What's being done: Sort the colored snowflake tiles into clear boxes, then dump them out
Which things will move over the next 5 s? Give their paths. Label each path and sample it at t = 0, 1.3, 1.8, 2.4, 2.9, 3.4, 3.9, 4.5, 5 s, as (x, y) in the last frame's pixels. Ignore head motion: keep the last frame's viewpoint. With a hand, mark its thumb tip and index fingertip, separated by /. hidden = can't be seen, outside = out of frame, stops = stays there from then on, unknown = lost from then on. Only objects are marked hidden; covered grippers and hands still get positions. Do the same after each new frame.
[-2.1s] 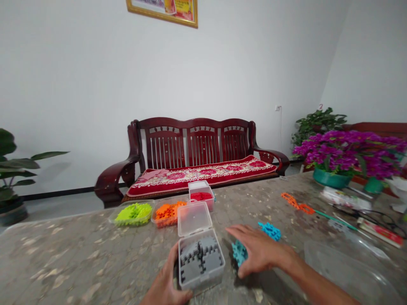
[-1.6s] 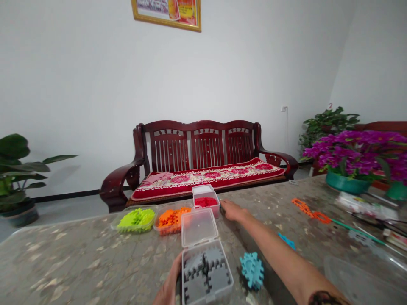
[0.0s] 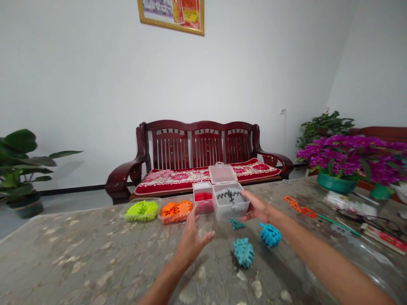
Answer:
clear plastic tray: hidden (333, 272) (352, 280) (342, 294) outside outside outside (188, 297) (193, 273)
clear plastic lid: hidden (333, 266) (351, 272) (340, 283) outside outside outside (266, 277) (319, 266)
left hand: (212, 231)/(198, 207) (202, 259)/(209, 245) (205, 267)/(212, 252) (205, 269)/(211, 255) (226, 296)/(233, 267) outside/(204, 245) outside/(204, 254) outside/(177, 254) (184, 287)/(176, 253)
right hand: (240, 192)/(235, 200) (321, 261)/(315, 248) (366, 302)/(361, 283) (376, 294)/(371, 285) (280, 302)/(266, 286) (201, 291)/(193, 301) (193, 274)/(185, 281) (290, 233)/(283, 223) (348, 264)/(342, 261)

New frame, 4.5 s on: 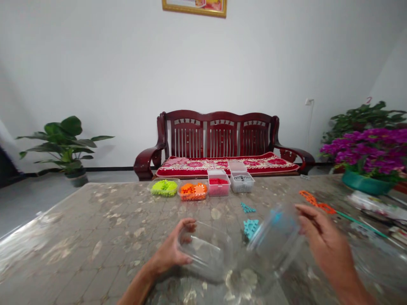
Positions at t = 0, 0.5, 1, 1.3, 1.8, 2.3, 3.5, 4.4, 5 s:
clear plastic tray: (205, 251) (206, 237) (211, 240) (210, 239) (211, 238) (210, 238) (210, 233) (210, 233) (213, 239)
clear plastic lid: (275, 243) (330, 255) (388, 271) (388, 271) (388, 271) hidden hidden hidden hidden
teal solid square tile: hidden hidden hidden hidden hidden (243, 254) (239, 248) stops
left hand: (191, 262)/(194, 223) (199, 248)/(193, 223) (198, 266)/(197, 219) (203, 261)/(199, 222) (200, 256)/(201, 223) (199, 252)/(199, 221) (199, 248)/(197, 217) (201, 249)/(199, 218) (204, 259)/(201, 220)
right hand: (302, 216)/(295, 208) (364, 259)/(358, 257) (281, 242)/(279, 222) (250, 236)/(250, 213) (256, 220)/(253, 205) (256, 261)/(238, 241) (254, 252)/(240, 230) (266, 246)/(251, 225) (272, 238)/(259, 216)

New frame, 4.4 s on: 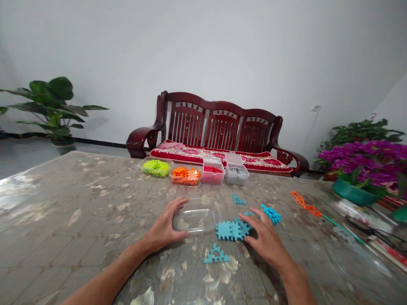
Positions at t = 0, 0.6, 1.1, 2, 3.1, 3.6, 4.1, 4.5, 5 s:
clear plastic tray: (196, 218) (199, 224) stops
teal square frame tile: hidden (256, 224) (259, 227) (189, 226) stops
teal square frame tile: hidden hidden hidden hidden (255, 222) (217, 224) (207, 229) stops
left hand: (185, 232)/(188, 202) (187, 241)/(190, 203) (190, 244)/(192, 203) (192, 246)/(192, 202) (191, 244)/(193, 203) stops
right hand: (251, 237)/(239, 216) (258, 231)/(248, 208) (260, 238)/(253, 216) (230, 211)/(222, 197) (258, 229)/(252, 216) (220, 230)/(214, 211) (263, 233)/(247, 212) (257, 231)/(247, 214) (265, 230)/(254, 211)

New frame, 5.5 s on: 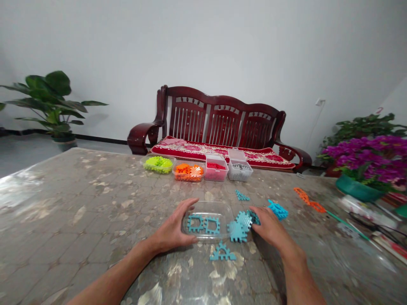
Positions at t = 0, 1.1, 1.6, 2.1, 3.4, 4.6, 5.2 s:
teal square lattice tile: (253, 219) (214, 224) stops
teal square lattice tile: hidden hidden (247, 219) (248, 218) (196, 223) stops
teal round gear tile: hidden (241, 218) (240, 216) (240, 208) stops
right hand: (257, 225)/(248, 209) (257, 220)/(244, 205) (251, 227)/(238, 208) (250, 224)/(242, 203) (238, 208)/(233, 197) (244, 238)/(231, 219) (245, 237)/(231, 219)

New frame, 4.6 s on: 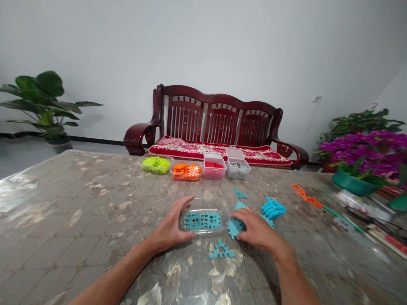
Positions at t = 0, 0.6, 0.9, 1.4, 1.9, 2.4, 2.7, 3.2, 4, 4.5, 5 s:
teal solid square tile: (235, 227) (237, 226) (250, 216) hidden hidden hidden hidden hidden (247, 224) stops
teal round gear tile: hidden hidden (239, 229) (240, 225) (227, 212) (215, 218) stops
teal round gear tile: (240, 206) (240, 206) (240, 206) (240, 206) (241, 207) (242, 209) (243, 209) (241, 206) (198, 221) (194, 223) (194, 223)
right hand: (243, 235)/(229, 217) (244, 234)/(230, 217) (253, 222)/(240, 206) (246, 233)/(234, 216) (234, 220)/(223, 195) (249, 213)/(240, 202) (245, 215)/(244, 201) (244, 210)/(245, 197) (207, 224)/(200, 204) (242, 201)/(241, 191) (244, 202)/(240, 198)

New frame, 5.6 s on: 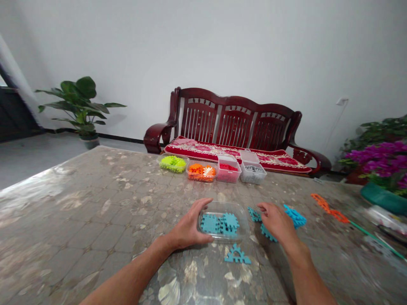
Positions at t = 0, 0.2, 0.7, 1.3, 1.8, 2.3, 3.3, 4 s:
teal triangular tile: (254, 215) (254, 215) (255, 215) (255, 215) (255, 215) (255, 215) (255, 214) (219, 217)
teal round gear tile: (211, 223) (211, 223) (209, 223) (211, 222) (267, 222) stops
right hand: (266, 214)/(255, 207) (234, 215)/(227, 210) (217, 225)/(215, 220) (218, 218)/(214, 213) (270, 209)/(264, 208) (227, 223)/(211, 221) (265, 220)/(257, 212) (228, 217)/(219, 214)

